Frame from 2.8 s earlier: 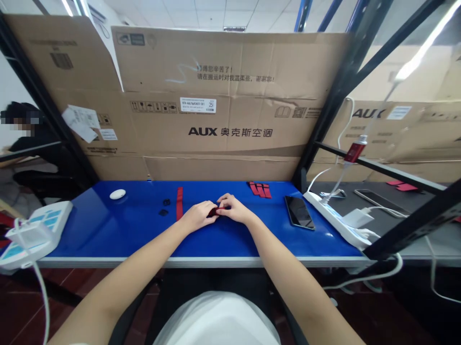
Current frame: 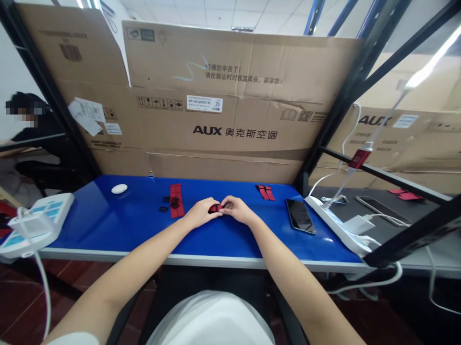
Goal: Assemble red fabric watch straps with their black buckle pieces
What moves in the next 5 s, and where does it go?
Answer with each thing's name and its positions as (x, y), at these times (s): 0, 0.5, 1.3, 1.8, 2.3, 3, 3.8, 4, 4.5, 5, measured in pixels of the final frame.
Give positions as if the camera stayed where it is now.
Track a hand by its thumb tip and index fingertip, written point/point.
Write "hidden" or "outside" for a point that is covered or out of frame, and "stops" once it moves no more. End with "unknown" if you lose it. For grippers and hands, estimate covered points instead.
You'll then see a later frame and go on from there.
red fabric watch strap: (218, 208) (219, 211) (227, 194) (244, 201) (211, 216) (188, 200) stops
red fabric watch strap: (263, 192) (263, 192) (263, 192) (263, 192) (263, 192) (230, 203) (217, 206) (217, 207) (217, 208) (223, 206)
left hand: (222, 214)/(221, 206) (224, 219)/(223, 210) (224, 214)/(225, 209) (213, 204)/(212, 210) (216, 209)/(223, 208) (193, 198)/(196, 196) (218, 211)/(214, 207) (218, 212)/(216, 207) (222, 215)/(222, 207) (221, 212)/(220, 205)
right hand: (219, 210)/(222, 206) (226, 208)/(228, 209) (228, 197)/(228, 200) (253, 180)/(252, 183) (240, 197)/(240, 188) (235, 202)/(229, 194) (221, 212)/(217, 203) (219, 212)/(217, 207) (222, 208)/(225, 209) (229, 201)/(231, 203)

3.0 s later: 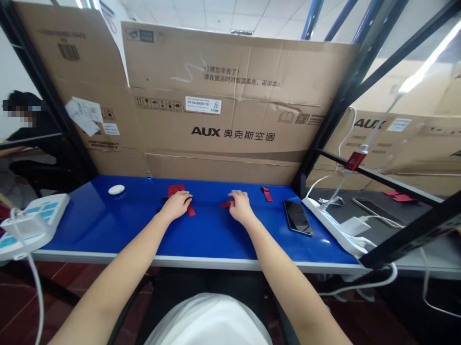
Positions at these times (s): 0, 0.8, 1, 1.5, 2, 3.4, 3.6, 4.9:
red fabric watch strap: (186, 201) (184, 198) (184, 198) (184, 198) (184, 198) (186, 189) (186, 187) (182, 194)
red fabric watch strap: (228, 204) (215, 208) (215, 209) (215, 210) (221, 207) (196, 208) (196, 211) (186, 203)
red fabric watch strap: (267, 195) (267, 195) (267, 195) (267, 195) (267, 195) (266, 192) (252, 200) (218, 213)
left hand: (191, 199)/(194, 197) (216, 213)/(212, 208) (216, 214)/(214, 209) (220, 216)/(220, 208) (219, 214)/(218, 207) (190, 198)/(185, 194) (199, 198)/(198, 194) (219, 219)/(222, 214)
right hand: (233, 204)/(227, 196) (219, 213)/(215, 204) (217, 214)/(215, 208) (220, 210)/(223, 210) (227, 203)/(229, 204) (253, 200)/(257, 196) (234, 203)/(234, 197) (219, 217)/(221, 211)

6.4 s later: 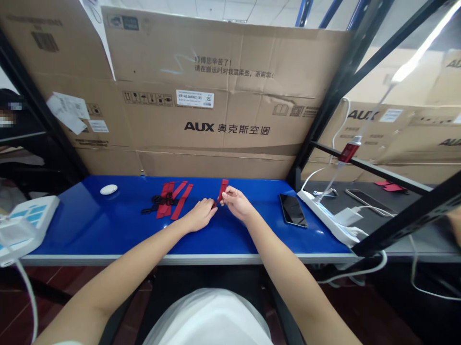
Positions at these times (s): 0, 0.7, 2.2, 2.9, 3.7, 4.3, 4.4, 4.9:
red fabric watch strap: (181, 201) (184, 198) (189, 187) stops
red fabric watch strap: (223, 190) (231, 196) (231, 204) (224, 202) (224, 193) (233, 197) (232, 197) (220, 197)
black buckle piece: hidden hidden hidden hidden (201, 205) (215, 197) stops
left hand: (217, 209)/(216, 210) (202, 203)/(201, 202) (209, 202)/(207, 197) (210, 201)/(207, 196) (204, 211)/(204, 203) (217, 196)/(216, 193) (216, 195)/(216, 191) (218, 199)/(217, 197)
right hand: (222, 194)/(226, 194) (251, 187)/(248, 186) (213, 200)/(214, 204) (214, 197)/(214, 197) (222, 191)/(225, 193) (220, 197)/(221, 199) (220, 196)/(221, 196) (219, 193)/(222, 195)

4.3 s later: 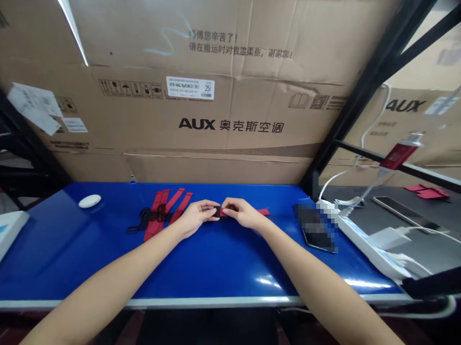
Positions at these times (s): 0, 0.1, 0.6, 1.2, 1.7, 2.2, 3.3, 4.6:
red fabric watch strap: (239, 212) (237, 211) (223, 211) (219, 210) (220, 204) (218, 204) (214, 208) (221, 206)
black buckle piece: (217, 211) (217, 209) (217, 213) (210, 208) (205, 205) hidden hidden hidden
left hand: (219, 210)/(218, 205) (218, 209)/(219, 204) (221, 214)/(220, 210) (221, 211)/(220, 206) (208, 206)/(207, 202) (212, 199)/(209, 201) (220, 209)/(219, 201) (218, 211)/(213, 204)
right hand: (223, 211)/(224, 213) (224, 210)/(224, 210) (222, 207)/(225, 209) (219, 212)/(223, 212) (234, 207)/(235, 205) (223, 208)/(219, 202) (218, 205)/(222, 212) (221, 213)/(220, 204)

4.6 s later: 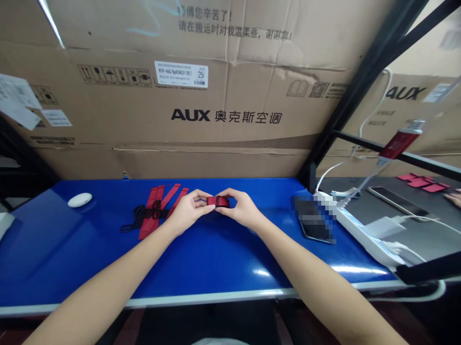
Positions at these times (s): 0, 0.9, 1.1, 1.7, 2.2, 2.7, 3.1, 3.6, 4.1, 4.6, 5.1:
red fabric watch strap: (178, 200) (178, 200) (178, 200) (169, 199) (163, 208) (163, 208) (163, 208) (163, 207) (182, 199) (226, 202) (221, 210)
red fabric watch strap: (218, 201) (217, 208) (216, 202) (214, 200) (214, 200) (214, 200) (214, 200) (214, 200) (232, 189) (250, 188) (250, 188)
black buckle piece: (218, 201) (218, 200) (216, 196) (214, 193) (214, 193) (214, 193) (214, 193) (214, 193) (231, 185) (250, 183) (250, 183)
left hand: (215, 206)/(209, 200) (216, 221)/(218, 217) (219, 214)/(223, 212) (198, 201)/(193, 192) (203, 204)/(202, 193) (208, 212)/(204, 196) unknown
right hand: (218, 208)/(217, 199) (225, 204)/(223, 192) (226, 198)/(225, 191) (224, 203)/(223, 192) (219, 204)/(221, 192) (218, 210)/(222, 193) unknown

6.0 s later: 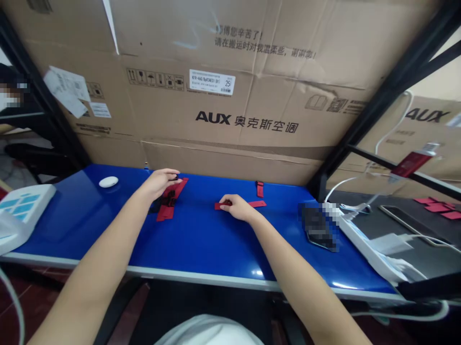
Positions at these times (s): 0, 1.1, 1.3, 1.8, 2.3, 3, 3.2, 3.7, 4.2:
red fabric watch strap: (241, 205) (243, 206) (242, 205) (235, 203) (233, 203) (236, 201) (235, 203) (229, 200) (224, 203)
black buckle piece: hidden hidden (191, 191) (212, 200) (218, 202) hidden hidden hidden hidden
right hand: (221, 206)/(219, 206) (223, 206)/(223, 208) (222, 204)/(222, 207) (221, 202)/(221, 203) (221, 200)/(220, 198) (227, 194)/(229, 195) (224, 199)/(226, 200) (224, 197)/(225, 197) (225, 199)/(226, 201)

